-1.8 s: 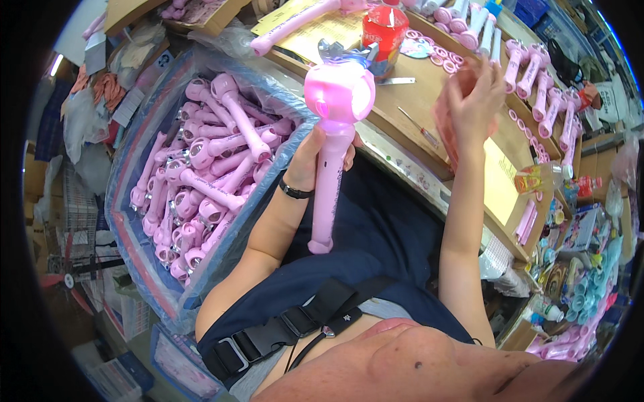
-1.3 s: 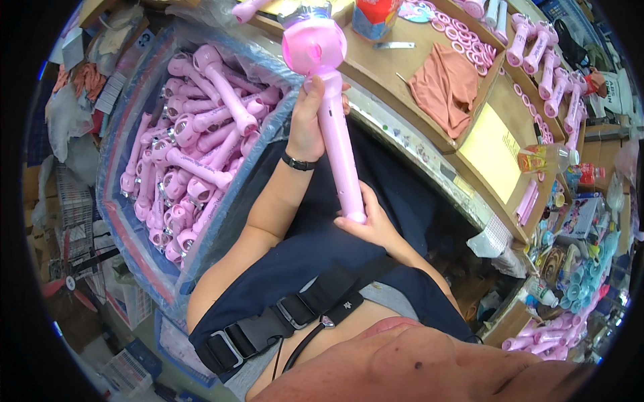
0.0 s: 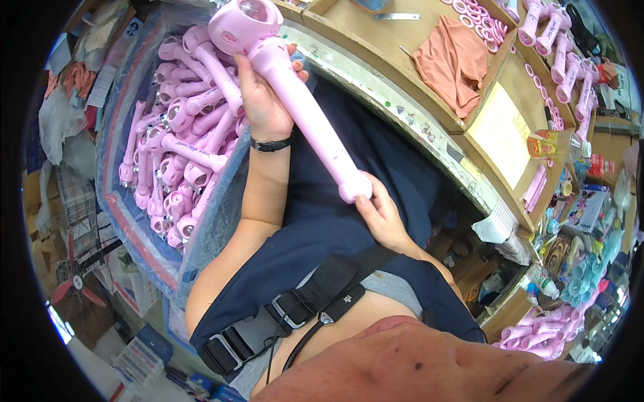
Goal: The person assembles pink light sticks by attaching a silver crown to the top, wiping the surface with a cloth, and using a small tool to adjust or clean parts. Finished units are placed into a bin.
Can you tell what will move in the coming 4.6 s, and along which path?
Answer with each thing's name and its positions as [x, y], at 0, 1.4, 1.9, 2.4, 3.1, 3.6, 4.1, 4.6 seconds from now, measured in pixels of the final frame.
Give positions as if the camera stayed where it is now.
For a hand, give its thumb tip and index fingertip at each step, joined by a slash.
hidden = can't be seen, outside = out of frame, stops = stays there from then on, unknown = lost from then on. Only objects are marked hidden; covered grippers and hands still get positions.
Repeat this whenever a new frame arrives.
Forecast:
pink light stick with silver crown: [297, 98] [363, 117] [362, 100] [357, 111] [341, 128] stops
clear bottle with yellow label and white cap: [553, 145] [553, 145] [553, 145] [553, 145] [553, 145] [538, 110] [528, 92] [528, 92]
left hand: [231, 59]/[277, 41] [338, 61]/[324, 36] [305, 57]/[296, 34] [329, 65]/[298, 35] [263, 93]/[328, 68] [270, 88]/[332, 67] [271, 86]/[328, 68] [278, 92]/[323, 68]
right hand: [357, 198]/[356, 175] [370, 207]/[368, 179] [380, 177]/[394, 148] [366, 192]/[382, 157] [533, 108]/[542, 102] [532, 107]/[560, 107] [508, 126]/[518, 114] [515, 123]/[521, 112]

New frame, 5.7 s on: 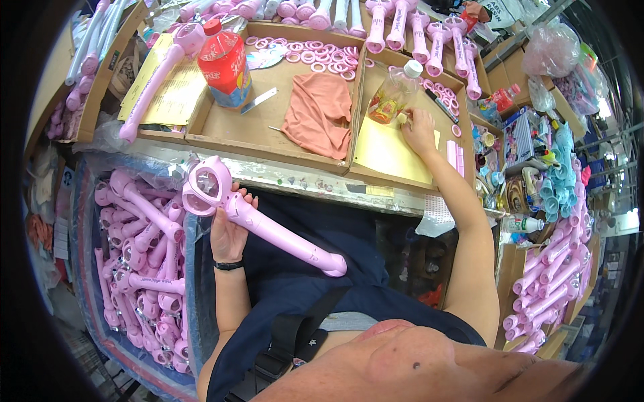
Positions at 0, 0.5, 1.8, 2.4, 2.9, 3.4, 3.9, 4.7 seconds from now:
pink light stick with silver crown: [258, 221] [258, 222] [242, 204] [250, 199] [253, 199] [253, 201] [235, 122] [253, 142]
small clear sticker with black text: hidden hidden [433, 118] [306, 184] [297, 186] [298, 188] [261, 178] [280, 196]
left hand: [218, 208]/[235, 185] [218, 207]/[236, 186] [181, 243]/[188, 188] [207, 230]/[211, 189] [203, 224]/[214, 187] [205, 226]/[216, 188] [184, 151]/[197, 123] [244, 181]/[272, 166]
right hand: [408, 123]/[407, 113] [407, 123]/[407, 115] [436, 111]/[438, 107] [321, 177]/[323, 172] [313, 177]/[316, 175] [304, 186]/[322, 164] [285, 205]/[289, 177] [288, 241]/[283, 220]

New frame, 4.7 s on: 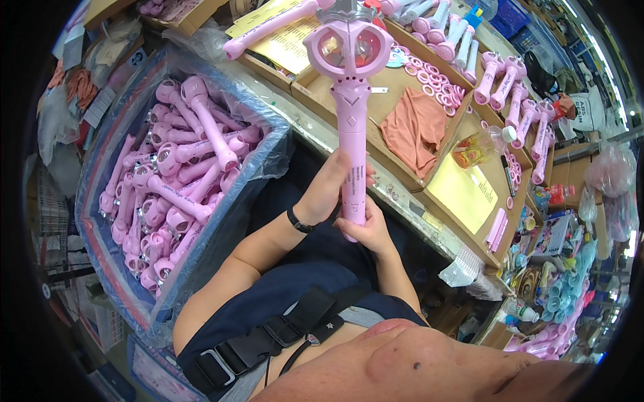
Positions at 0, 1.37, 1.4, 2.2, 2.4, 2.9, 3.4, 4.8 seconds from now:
pink light stick with silver crown: [351, 123] [531, 130] [545, 130] [531, 108] [531, 105] [528, 110] stops
pink light stick with silver crown: [209, 123] [209, 123] [209, 123] [209, 123] [209, 123] [208, 122] [194, 126] [400, 167]
salmon-orange cloth: [415, 131] [415, 131] [415, 131] [415, 131] [415, 131] [415, 131] [418, 120] [385, 167]
left hand: [341, 151]/[365, 152] [337, 127]/[352, 124] [338, 137]/[349, 134] [214, 208]/[219, 208] [211, 190]/[216, 186] [231, 141]/[231, 142] [227, 213]/[222, 194] [355, 229]/[363, 195]
right hand: [340, 224]/[342, 203] [478, 211]/[476, 196] [506, 194]/[501, 183] [520, 107]/[523, 114] [521, 109]/[529, 114] [554, 147]/[559, 144] [394, 145]/[401, 139] [408, 156]/[388, 149]

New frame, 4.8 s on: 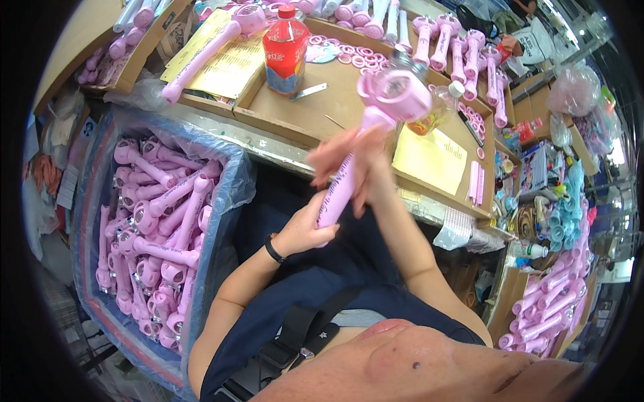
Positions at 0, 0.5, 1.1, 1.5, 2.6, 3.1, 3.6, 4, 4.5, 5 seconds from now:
pink light stick with silver crown: [357, 156] [359, 124] [255, 170] [246, 163] [313, 212] [318, 194] [322, 215] [316, 201] [326, 208] [304, 199]
salmon-orange cloth: [342, 161] [311, 200] [339, 203] [327, 241] [308, 143] [352, 179] [309, 153] [360, 191] [379, 192] [341, 195]
left hand: [335, 227]/[333, 193] [280, 194]/[288, 172] [236, 165]/[244, 135] [215, 130]/[249, 116] [325, 204]/[323, 181] [326, 207]/[303, 161] [331, 230]/[336, 190] [328, 209]/[313, 167] [338, 226]/[325, 172] [301, 189]/[315, 181]
right hand: [360, 143]/[340, 142] [301, 210]/[303, 188] [341, 199]/[325, 193] [332, 209]/[316, 223] [371, 135]/[342, 122] [371, 157]/[368, 139] [383, 143]/[350, 134] [336, 167]/[361, 147] [395, 152]/[336, 142] [318, 185]/[323, 164]

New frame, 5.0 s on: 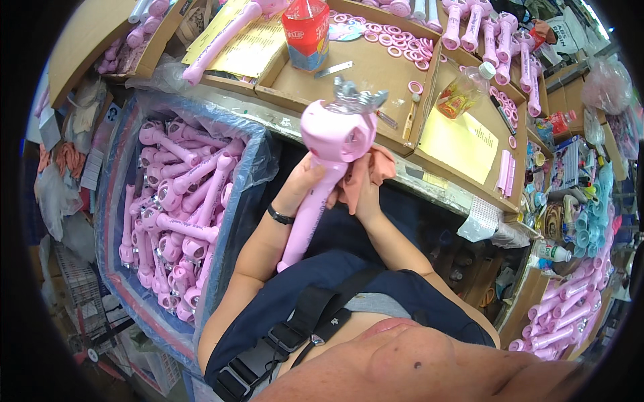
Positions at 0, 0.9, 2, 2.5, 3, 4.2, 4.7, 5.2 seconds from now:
pink light stick with silver crown: [322, 179] [313, 175] [335, 161] [334, 161] [337, 165] [381, 207] [395, 206] [394, 201]
salmon-orange cloth: [364, 176] [386, 93] stops
small flat blade tool: [435, 181] [435, 181] [435, 181] [435, 181] [435, 181] [431, 180] [453, 162] [404, 142]
left hand: [320, 169]/[337, 161] [314, 134]/[336, 147] [310, 108]/[288, 88] [298, 118]/[283, 92] [301, 119]/[291, 96] [334, 169]/[381, 162] [359, 165]/[396, 168] [366, 164]/[400, 165]
right hand: [340, 164]/[347, 143] [327, 207]/[326, 198] [341, 219]/[352, 191] [342, 226]/[340, 204] [347, 225]/[340, 207] [433, 188]/[440, 176] [452, 174]/[451, 170] [399, 153]/[416, 145]

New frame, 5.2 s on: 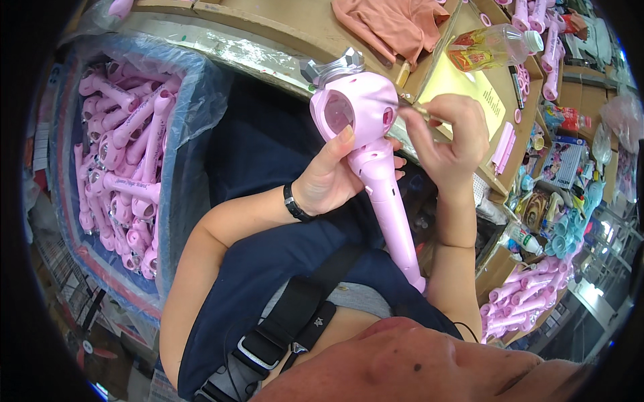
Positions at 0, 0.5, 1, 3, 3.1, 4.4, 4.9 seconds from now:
pink light stick with silver crown: [377, 176] [378, 175] [378, 176] [330, 132] [337, 137] [330, 157] [265, 116]
small flat blade tool: [411, 105] [412, 129] [407, 101] [429, 162] stops
left hand: [345, 124]/[390, 121] [345, 125]/[388, 120] [345, 125]/[389, 121] [265, 99]/[295, 68] [261, 99]/[305, 66] [275, 94]/[232, 47] [177, 76]/[236, 48]
right hand: [396, 112]/[426, 110] [390, 125]/[415, 123] [397, 115]/[427, 115] [339, 201]/[339, 160] [352, 212]/[341, 175] [378, 220]/[336, 200] [351, 204]/[324, 156]

